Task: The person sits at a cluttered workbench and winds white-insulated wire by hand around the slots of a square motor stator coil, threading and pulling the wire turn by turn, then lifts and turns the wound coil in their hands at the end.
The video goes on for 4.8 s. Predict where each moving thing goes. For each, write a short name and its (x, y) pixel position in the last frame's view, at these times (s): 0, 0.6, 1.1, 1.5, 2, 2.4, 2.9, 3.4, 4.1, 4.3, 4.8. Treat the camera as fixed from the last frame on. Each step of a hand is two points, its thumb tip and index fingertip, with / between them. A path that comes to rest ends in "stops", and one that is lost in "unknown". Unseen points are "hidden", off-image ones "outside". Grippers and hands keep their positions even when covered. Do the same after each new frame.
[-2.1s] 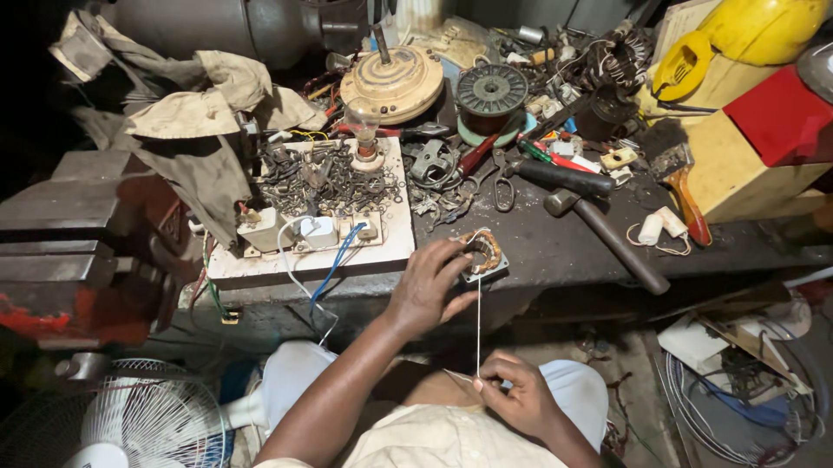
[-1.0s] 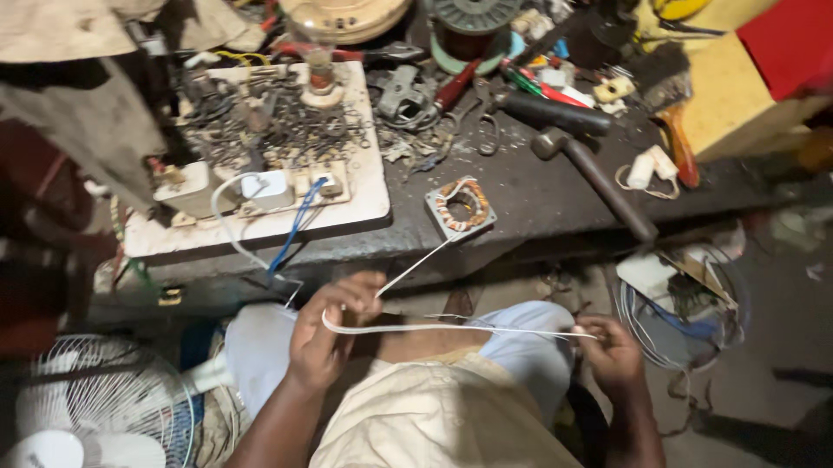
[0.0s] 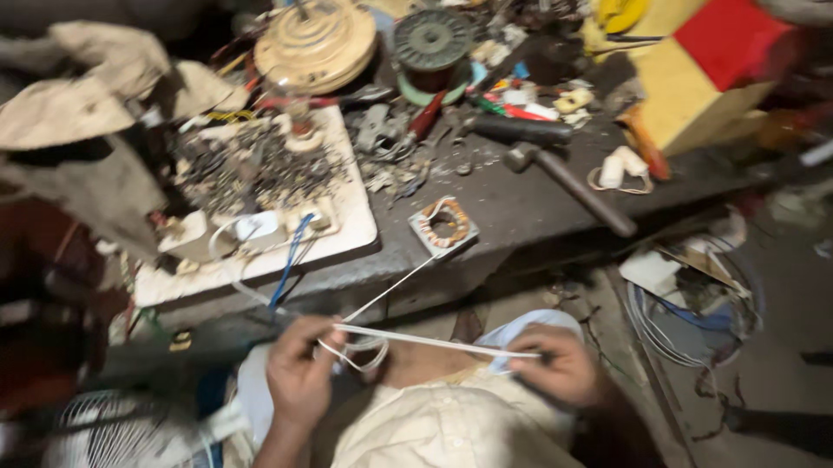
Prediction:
white winding wire: (410, 338) (433, 369) (414, 326) (438, 313) (446, 356) (442, 350) (432, 337) (437, 364) (446, 327) (446, 328) (448, 362)
left hand: (342, 337)/(341, 327) (448, 373)/(447, 340) (347, 325)/(343, 317) (291, 307)/(285, 296) (462, 364)/(454, 324) (446, 352)/(447, 338) (409, 334)/(408, 324) (448, 362)/(454, 349) (445, 328)/(441, 318) (448, 331)/(444, 323) (467, 362)/(469, 359)
right hand: (516, 369)/(514, 360) (466, 361)/(457, 351) (535, 349)/(529, 327) (684, 340)/(687, 325) (480, 348)/(476, 339) (474, 354)/(470, 342) (496, 345)/(493, 339) (476, 362)/(470, 353) (487, 346)/(482, 333) (496, 332)/(499, 310) (479, 364)/(482, 353)

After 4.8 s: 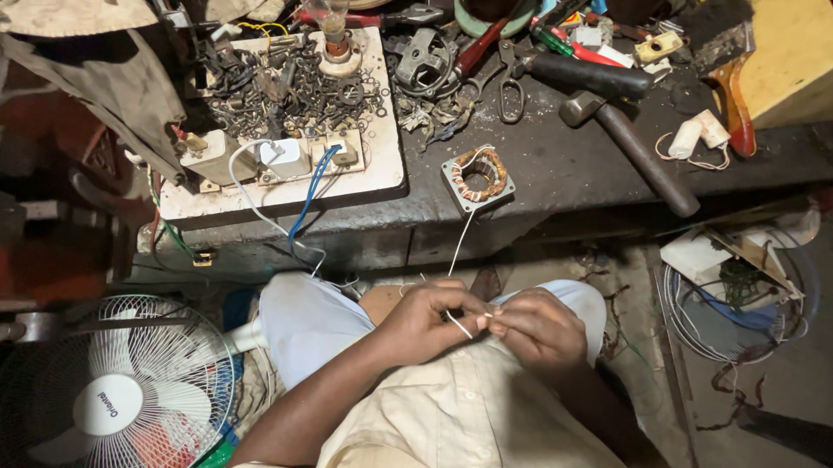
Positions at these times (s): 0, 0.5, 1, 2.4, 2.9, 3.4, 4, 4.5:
white winding wire: (462, 320) (467, 326) (454, 304) (458, 288) (476, 283) (470, 285) (489, 255) (476, 230)
left hand: (482, 323)/(484, 320) (492, 336)/(498, 331) (473, 303)/(475, 285) (476, 353)/(473, 335) (439, 373)/(462, 353) (413, 258)/(445, 232) (461, 230)/(472, 217) (461, 222)/(461, 211)
right hand: (493, 327)/(498, 316) (503, 329)/(505, 320) (503, 295)/(499, 281) (497, 267)/(490, 267) (496, 278)/(487, 276) (483, 285)/(480, 280) (557, 222)/(551, 217) (502, 154)/(513, 152)

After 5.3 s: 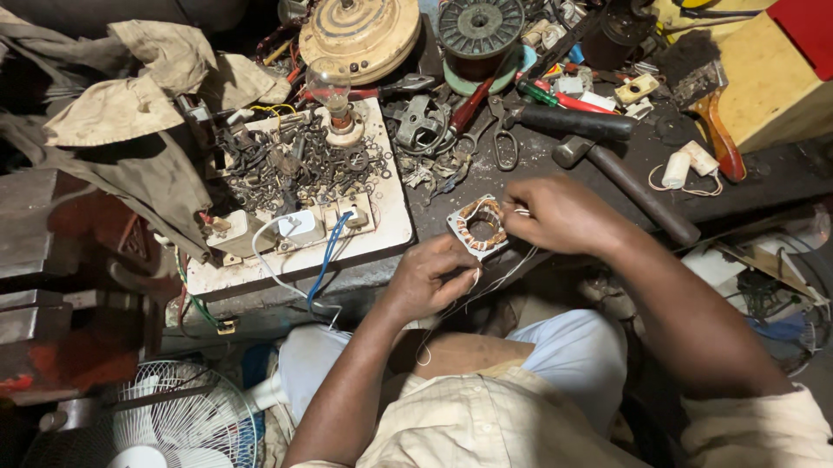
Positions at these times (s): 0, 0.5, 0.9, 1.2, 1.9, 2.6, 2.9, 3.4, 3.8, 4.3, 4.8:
white winding wire: (488, 286) (490, 271) (476, 277) (474, 272) (492, 257) (488, 261) (506, 267) (517, 291) (486, 277) (509, 278) (488, 286)
right hand: (509, 215)/(513, 208) (495, 305)/(497, 252) (525, 277)/(516, 258) (517, 273)/(500, 254) (539, 268)/(533, 261) (509, 285)/(505, 278) (535, 307)/(531, 300) (588, 348)/(593, 333) (502, 270)/(512, 256) (521, 299)/(524, 298) (528, 285)/(532, 276)

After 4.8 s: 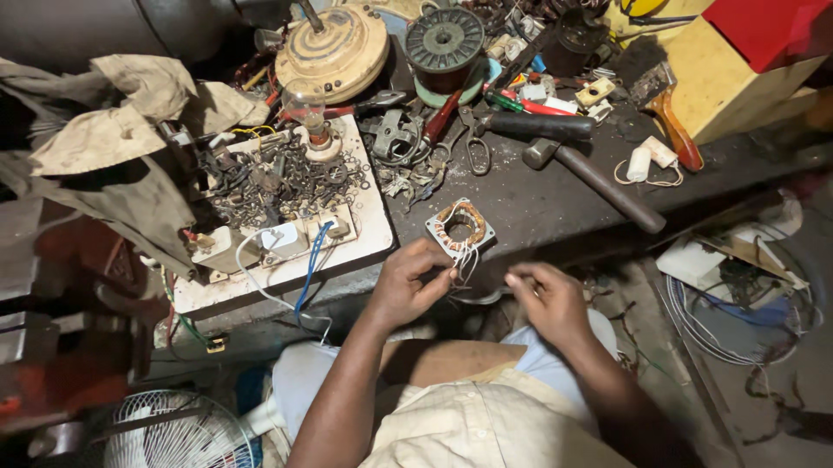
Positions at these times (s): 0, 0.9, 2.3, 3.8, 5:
white winding wire: (472, 283) (481, 300) (458, 294) (469, 272) (499, 282)
left hand: (452, 274)/(447, 267) (452, 275)/(450, 269) (455, 274)/(451, 265) (461, 271)/(473, 239) (468, 269)/(474, 238)
right hand: (512, 281)/(515, 272) (525, 324)/(531, 322) (486, 308)/(489, 293) (497, 238)/(494, 225) (497, 318)/(501, 317)

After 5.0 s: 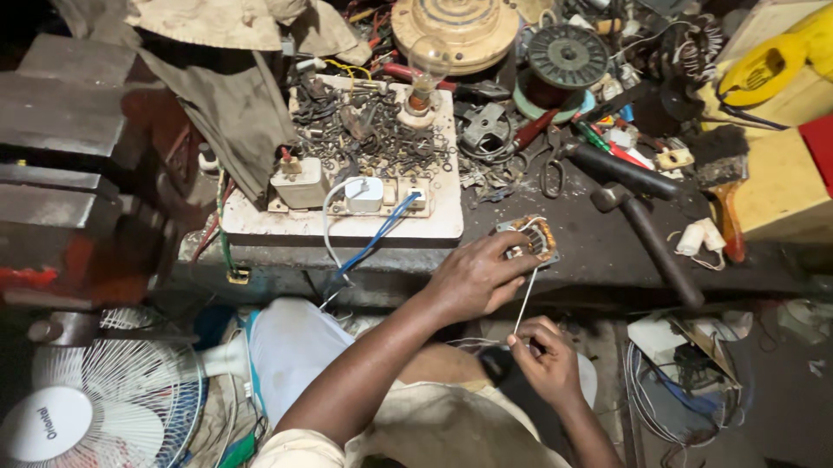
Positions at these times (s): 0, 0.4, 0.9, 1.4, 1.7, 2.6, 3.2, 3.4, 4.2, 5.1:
square motor stator with copper coil: (528, 242) (528, 242) (523, 242) (513, 241) (507, 235) (523, 236) (525, 240) (526, 241) (518, 239) (512, 249)
white winding wire: (525, 306) (522, 305) (510, 310) (473, 332) (442, 326) (495, 297) (483, 319) (485, 317) (489, 305) (477, 336)
left hand: (518, 285)/(539, 258) (518, 284)/(539, 258) (516, 282)/(539, 256) (501, 284)/(529, 259) (498, 280)/(524, 249) (506, 272)/(526, 239) (504, 286)/(520, 252) (502, 299)/(526, 265) (503, 273)/(522, 238) (490, 287)/(501, 255)
right hand: (511, 339)/(515, 339) (503, 339)/(505, 338) (487, 342)/(492, 342) (462, 339)/(471, 339) (430, 324)/(441, 320) (473, 344)/(481, 346) (476, 342)/(477, 335) (475, 358)/(472, 350) (483, 350)/(490, 350) (469, 392)/(471, 390)

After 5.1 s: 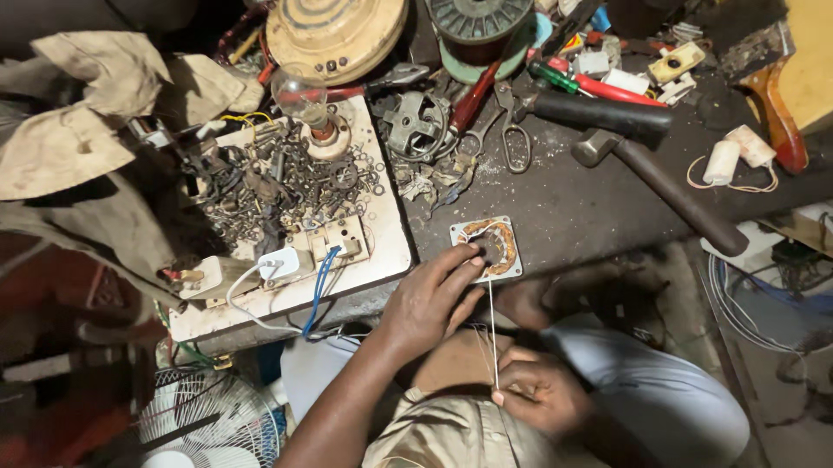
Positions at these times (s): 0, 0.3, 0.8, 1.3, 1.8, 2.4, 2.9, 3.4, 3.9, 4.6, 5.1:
white winding wire: (493, 334) (484, 346) (484, 339) (499, 332) (491, 323) (496, 329) (489, 334) (488, 332) (482, 317) (480, 320) (471, 308)
left hand: (479, 294)/(477, 260) (477, 307)/(484, 285) (467, 317)/(487, 302) (486, 323)/(489, 314) (494, 339)/(495, 332) (494, 350)/(495, 338) (485, 339)/(483, 334) (487, 337)/(482, 324) (479, 322)/(476, 317) (463, 333)/(463, 326) (464, 332)/(464, 325)
right hand: (497, 398)/(499, 396) (486, 411)/(487, 406) (485, 398)/(491, 399) (555, 347)/(562, 312) (519, 336)/(549, 285) (502, 338)/(511, 290) (535, 330)/(532, 321) (547, 318)/(553, 313) (512, 349)/(518, 347) (539, 236)/(545, 229) (525, 247)/(532, 243)

